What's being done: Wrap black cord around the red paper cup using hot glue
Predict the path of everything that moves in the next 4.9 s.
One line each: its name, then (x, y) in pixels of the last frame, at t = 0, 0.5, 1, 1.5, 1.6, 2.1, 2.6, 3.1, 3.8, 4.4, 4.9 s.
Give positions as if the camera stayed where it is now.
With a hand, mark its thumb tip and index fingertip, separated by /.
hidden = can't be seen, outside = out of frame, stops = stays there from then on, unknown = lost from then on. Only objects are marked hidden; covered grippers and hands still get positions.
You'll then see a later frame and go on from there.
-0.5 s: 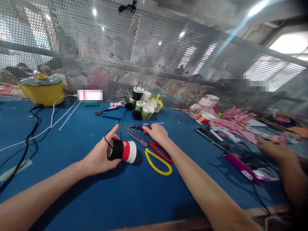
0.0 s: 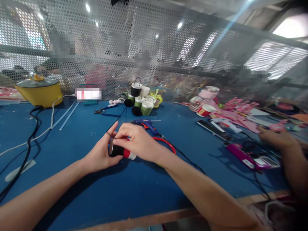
red paper cup with white rim: (122, 151) (128, 155) (130, 156) (132, 157) (130, 152) (128, 150) (127, 151) (126, 151) (131, 160) (125, 147) (124, 147)
blue hot glue gun: (147, 125) (147, 125) (147, 125) (147, 125) (147, 125) (147, 125) (147, 125) (147, 125) (147, 125) (145, 123) (148, 118)
black cord: (110, 133) (125, 131) (126, 130) (126, 129) (126, 128) (128, 129) (128, 129) (127, 129) (111, 135) (105, 134) (105, 134)
left hand: (121, 154)/(118, 121) (123, 161)/(123, 128) (122, 162)/(129, 133) (124, 164)/(134, 140) (127, 164)/(124, 129) (125, 153)/(121, 131) (126, 153)/(122, 133) (126, 155)/(124, 140) (129, 169)/(128, 132) (124, 153)/(111, 120) (123, 153)/(113, 121)
right hand: (114, 140)/(116, 144) (125, 134)/(131, 138) (126, 137)/(131, 143) (127, 137)/(133, 143) (129, 135)/(134, 141) (127, 137)/(128, 140) (125, 135)/(129, 140) (124, 135)/(128, 139) (102, 126)/(107, 129) (143, 127)/(145, 124) (145, 127)/(149, 128)

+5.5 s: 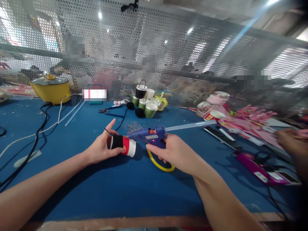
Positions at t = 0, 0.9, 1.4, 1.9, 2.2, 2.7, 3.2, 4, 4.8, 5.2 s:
blue hot glue gun: (151, 135) (149, 142) (151, 142) (151, 138) (152, 138) (151, 137) (151, 143) (151, 144) (149, 135) (148, 121)
left hand: (123, 149)/(115, 119) (123, 150)/(117, 120) (123, 152)/(119, 121) (122, 156)/(120, 122) (121, 157)/(122, 123) (122, 158)/(123, 124) (123, 157)/(121, 122) (123, 156)/(120, 123) (122, 159)/(122, 123) (123, 154)/(119, 124)
right hand: (146, 145)/(154, 151) (149, 148)/(158, 158) (149, 148)/(160, 159) (149, 146)/(157, 155) (149, 145)/(156, 154) (149, 145)/(153, 152) (149, 150)/(157, 160) (150, 151)/(156, 160) (147, 142)/(152, 148) (148, 123)/(151, 130)

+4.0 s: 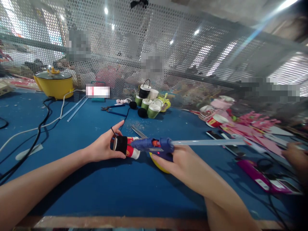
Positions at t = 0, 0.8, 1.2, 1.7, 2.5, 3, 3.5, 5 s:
red paper cup with white rim: (126, 146) (128, 148) (127, 145) (128, 148) (131, 153) (132, 155) (133, 156) (134, 151)
blue hot glue gun: (155, 145) (153, 135) (151, 121) (155, 132) stops
black cord: (113, 130) (114, 132) (112, 129) (113, 131) (127, 130) stops
left hand: (125, 156)/(123, 121) (124, 158)/(126, 122) (125, 153)/(122, 122) (126, 156)/(124, 124) (127, 164)/(131, 138) (128, 168)/(132, 135) (129, 169)/(137, 139) (122, 140)/(117, 141)
right hand: (153, 152)/(159, 162) (151, 142)/(156, 149) (151, 123)/(154, 131) (133, 132)/(133, 133) (130, 136)/(135, 140) (131, 136)/(134, 141) (131, 137)/(134, 143) (137, 136)/(142, 142)

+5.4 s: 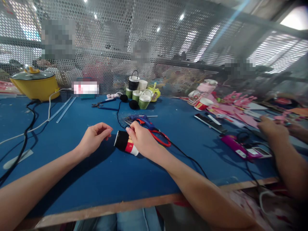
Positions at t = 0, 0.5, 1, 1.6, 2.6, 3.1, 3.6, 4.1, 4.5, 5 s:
red paper cup with white rim: (127, 143) (126, 145) (126, 143) (126, 145) (124, 145) (123, 145) (124, 145) (127, 147) (123, 140) (120, 137)
black cord: (120, 124) (119, 124) (122, 122) (123, 124) (122, 124) (121, 124) (118, 120) (115, 123) (105, 128) (104, 126)
left hand: (113, 129)/(110, 132) (121, 138)/(120, 133) (123, 144)/(120, 136) (125, 148)/(121, 136) (122, 151)/(122, 136) (123, 149)/(121, 136) (123, 150)/(122, 135) (124, 155)/(123, 127) (122, 146)/(114, 117) (119, 143)/(112, 116)
right hand: (128, 128)/(133, 133) (125, 131)/(129, 135) (126, 129)/(129, 133) (124, 131)/(128, 136) (125, 129)/(129, 134) (123, 130)/(128, 134) (116, 125)/(119, 127) (127, 111)/(127, 118) (144, 126)/(144, 125) (144, 126)/(147, 129)

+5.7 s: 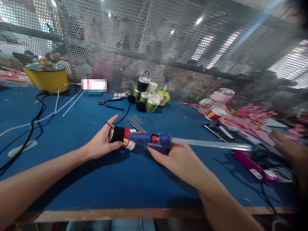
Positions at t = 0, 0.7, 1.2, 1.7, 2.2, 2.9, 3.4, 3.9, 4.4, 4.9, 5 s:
blue hot glue gun: (152, 139) (150, 143) (153, 138) (153, 140) (152, 141) (152, 140) (152, 132) (152, 132) (152, 131) (153, 138) (153, 139)
left hand: (123, 142)/(117, 116) (123, 142)/(117, 115) (122, 145)/(119, 116) (121, 145)/(120, 116) (121, 144)/(119, 116) (122, 144)/(120, 116) (120, 146)/(123, 117) (118, 147)/(124, 118) (119, 148)/(126, 118) (119, 147)/(123, 117) (119, 146)/(122, 117)
right hand: (150, 145)/(150, 149) (150, 146)/(149, 152) (152, 143)/(152, 150) (151, 145)/(150, 151) (151, 147)/(150, 151) (152, 146)/(151, 151) (149, 138)/(155, 148) (150, 139)/(156, 146) (151, 138)/(159, 146) (152, 143)/(158, 154) (152, 144)/(154, 153)

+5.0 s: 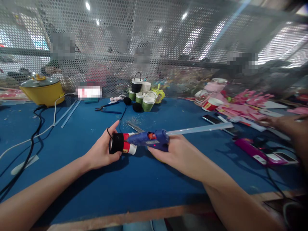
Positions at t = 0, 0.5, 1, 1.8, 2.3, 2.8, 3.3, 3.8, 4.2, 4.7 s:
red paper cup with white rim: (123, 144) (122, 140) (122, 140) (123, 143) (124, 143) (124, 143) (124, 147) (129, 153) stops
blue hot glue gun: (151, 139) (147, 143) (147, 143) (146, 130) (151, 111) (152, 115) (153, 122) stops
black cord: (109, 132) (107, 129) (107, 130) (109, 131) (110, 131) (109, 131) (118, 126) (131, 126) stops
left hand: (119, 151)/(119, 121) (121, 148)/(116, 119) (120, 147)/(115, 119) (119, 150)/(118, 121) (119, 150)/(120, 122) (120, 150)/(120, 121) (121, 153)/(121, 122) (123, 161)/(127, 127) (123, 160)/(131, 130) (126, 160)/(129, 129)
right hand: (149, 144)/(153, 153) (149, 149)/(151, 157) (149, 150)/(150, 154) (145, 138)/(155, 145) (148, 115)/(152, 122) (132, 120)/(134, 124) (122, 135)/(124, 137) (128, 132)/(132, 134) (128, 136)/(132, 138) (131, 133)/(135, 139)

